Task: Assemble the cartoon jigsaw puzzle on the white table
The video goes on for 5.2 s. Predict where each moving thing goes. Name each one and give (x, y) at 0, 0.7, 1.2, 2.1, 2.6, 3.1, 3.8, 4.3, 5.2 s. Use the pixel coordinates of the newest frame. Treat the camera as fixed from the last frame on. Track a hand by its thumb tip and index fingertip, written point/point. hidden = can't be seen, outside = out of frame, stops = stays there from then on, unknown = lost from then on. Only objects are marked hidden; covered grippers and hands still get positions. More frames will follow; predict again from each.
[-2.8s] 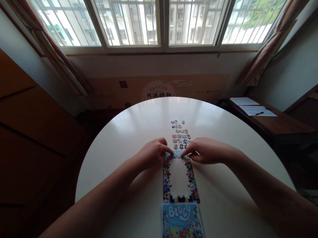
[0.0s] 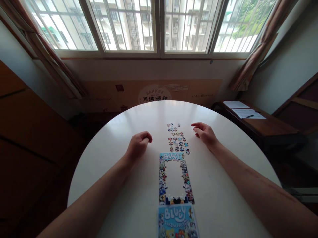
light blue jigsaw piece with dark markings: (172, 130) (172, 130) (172, 130) (172, 129) (172, 129) (173, 118) (169, 155) (171, 152) (167, 161)
left hand: (146, 142)/(151, 143) (149, 143)/(154, 144) (148, 143)/(153, 144) (146, 141)/(151, 141) (146, 142)/(150, 142) (147, 142)/(152, 143) (169, 153)/(166, 156) (170, 152)/(167, 156) (164, 160)/(160, 159)
right hand: (194, 128)/(191, 126) (188, 129)/(184, 127) (173, 124)/(175, 122) (172, 130)/(173, 130) (173, 131)/(173, 130) (173, 118)/(173, 119) (169, 157)/(170, 154) (174, 156)/(173, 155) (171, 165)/(170, 168)

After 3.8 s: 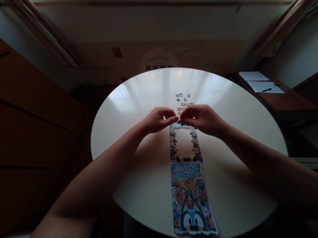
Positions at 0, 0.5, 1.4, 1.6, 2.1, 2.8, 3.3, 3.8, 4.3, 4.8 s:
light blue jigsaw piece with dark markings: (179, 120) (181, 118) (175, 128) (175, 128) (175, 127) (178, 128) stops
left hand: (178, 119)/(175, 122) (180, 118)/(176, 122) (172, 126)/(167, 126) (171, 126)/(169, 125) (174, 128)/(171, 125) (176, 127)/(171, 124) (178, 127)/(169, 124) (178, 127)/(169, 124) (179, 127)/(170, 124) (176, 121)/(167, 124)
right hand: (179, 122)/(180, 120) (184, 122)/(182, 121) (180, 130)/(177, 133) (180, 129)/(178, 134) (180, 130)/(175, 133) (190, 128)/(178, 132) (198, 112)/(191, 117) (195, 105)/(192, 103) (191, 104)/(189, 104) (193, 100)/(192, 100)

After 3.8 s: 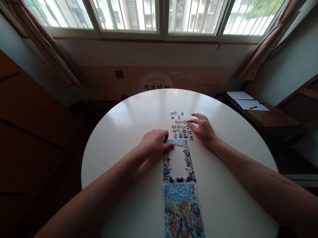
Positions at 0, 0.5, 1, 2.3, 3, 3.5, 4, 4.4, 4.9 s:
pale blue jigsaw piece: hidden hidden (183, 126) (183, 126) (182, 124) (180, 126) (175, 134) (174, 137) (176, 142)
left hand: (173, 146)/(165, 142) (174, 145)/(165, 142) (171, 139)/(163, 142) (165, 133)/(159, 138) (165, 133)/(160, 137) (170, 130)/(166, 138) (172, 134)/(170, 140) (173, 138)/(170, 140) (170, 142)/(172, 141)
right hand: (189, 124)/(186, 122) (185, 123)/(184, 122) (187, 119)/(186, 119) (185, 127)/(184, 127) (185, 123)/(185, 124) (182, 128)/(180, 129) (180, 137)/(177, 138) (178, 142)/(176, 141) (183, 145)/(182, 149)

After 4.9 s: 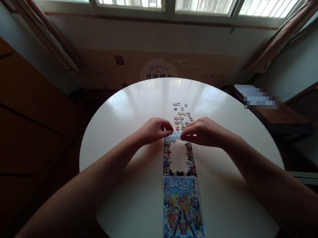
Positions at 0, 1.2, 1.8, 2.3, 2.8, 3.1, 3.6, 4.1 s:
left hand: (171, 134)/(173, 134) (170, 139)/(175, 139) (171, 134)/(178, 140) (167, 134)/(176, 141) (167, 136)/(176, 142) (168, 137)/(176, 142) (167, 139)/(175, 144) (168, 140)/(175, 145)
right hand: (185, 138)/(184, 142) (183, 143)/(180, 145) (194, 123)/(186, 123) (192, 117)/(185, 117) (183, 120)/(183, 121) (181, 121)/(182, 122) (181, 123)/(183, 125) (182, 124)/(184, 126)

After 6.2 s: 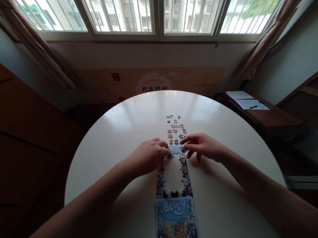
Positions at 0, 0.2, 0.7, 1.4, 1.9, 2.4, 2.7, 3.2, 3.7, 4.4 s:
dark blue patterned jigsaw piece: (182, 145) (183, 147) (177, 150) (176, 147) (176, 146) (177, 148) (176, 148) (175, 148) (178, 151) (177, 152)
left hand: (165, 154)/(172, 158) (171, 156)/(174, 159) (175, 152)/(174, 155) (175, 149)/(175, 152) (175, 150)/(175, 152) (176, 149)/(175, 150) (175, 149)/(175, 151) (175, 150)/(174, 153) (176, 158)/(176, 153) (174, 155)/(175, 152)
right hand: (182, 147)/(179, 145) (183, 149)/(181, 146) (178, 153)/(178, 148) (178, 153)/(177, 146) (178, 155)/(179, 147) (179, 156)/(181, 148) (178, 156)/(180, 149) (179, 155)/(178, 147) (179, 152)/(184, 148) (183, 148)/(183, 145)

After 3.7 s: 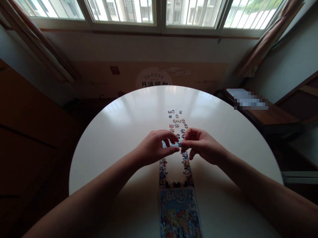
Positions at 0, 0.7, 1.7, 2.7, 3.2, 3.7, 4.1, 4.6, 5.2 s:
dark blue patterned jigsaw piece: (180, 143) (180, 145) (180, 145) (176, 149) (177, 149) stops
left hand: (179, 150)/(178, 146) (176, 148)/(177, 145) (179, 149)/(179, 145) (170, 149)/(174, 151) (170, 149)/(174, 151) (172, 149)/(178, 151) (171, 149)/(178, 153) (169, 148)/(176, 150) (168, 148)/(178, 151)
right hand: (182, 145)/(186, 142) (186, 141)/(185, 138) (184, 150)/(182, 148) (183, 150)/(180, 153) (183, 150)/(180, 153) (185, 152)/(179, 152) (191, 156)/(181, 153) (192, 153)/(183, 152) (190, 152)/(181, 152)

